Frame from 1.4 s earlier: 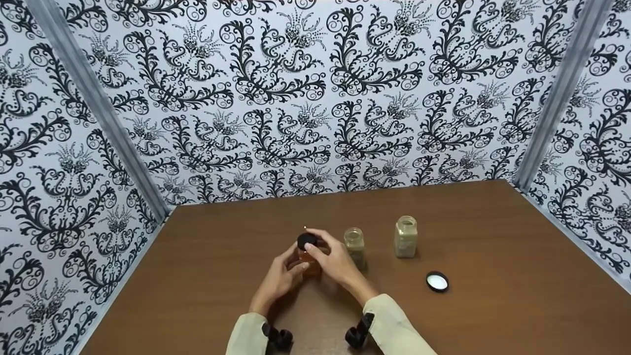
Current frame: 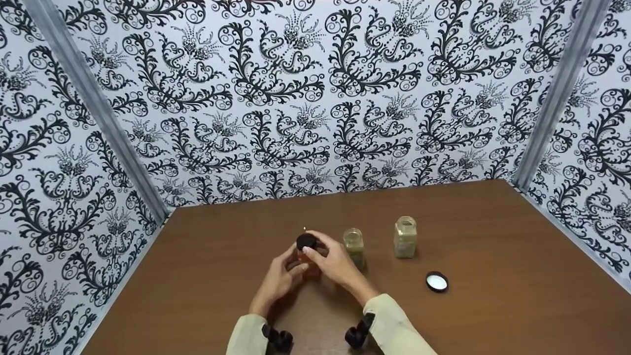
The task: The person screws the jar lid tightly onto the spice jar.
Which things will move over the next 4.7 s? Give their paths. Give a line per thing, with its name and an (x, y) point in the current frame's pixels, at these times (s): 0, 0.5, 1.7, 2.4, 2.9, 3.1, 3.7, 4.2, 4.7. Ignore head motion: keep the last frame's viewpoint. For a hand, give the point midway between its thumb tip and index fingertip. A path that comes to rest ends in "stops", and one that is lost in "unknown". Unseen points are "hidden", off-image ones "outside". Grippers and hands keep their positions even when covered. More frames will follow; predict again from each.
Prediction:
left hand: (306, 254) (307, 255) (306, 255) (305, 253) (308, 234) (314, 234) (335, 248) (347, 255) (350, 256)
right hand: (306, 242) (305, 245) (305, 244) (306, 237) (328, 216) (341, 215) (366, 228) (376, 252) (375, 282)

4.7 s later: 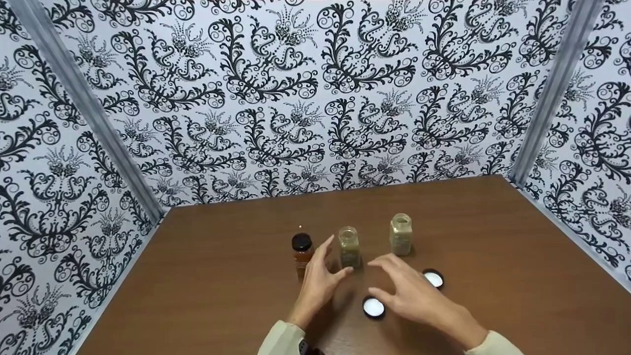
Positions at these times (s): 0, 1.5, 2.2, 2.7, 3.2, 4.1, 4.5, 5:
black jar lid: (374, 307) (372, 308) (371, 310) (370, 315) (371, 311) (369, 271) (361, 254) (354, 237)
right hand: (370, 280) (365, 320) (363, 322) (370, 327) (370, 315) (368, 277) (359, 261) (351, 242)

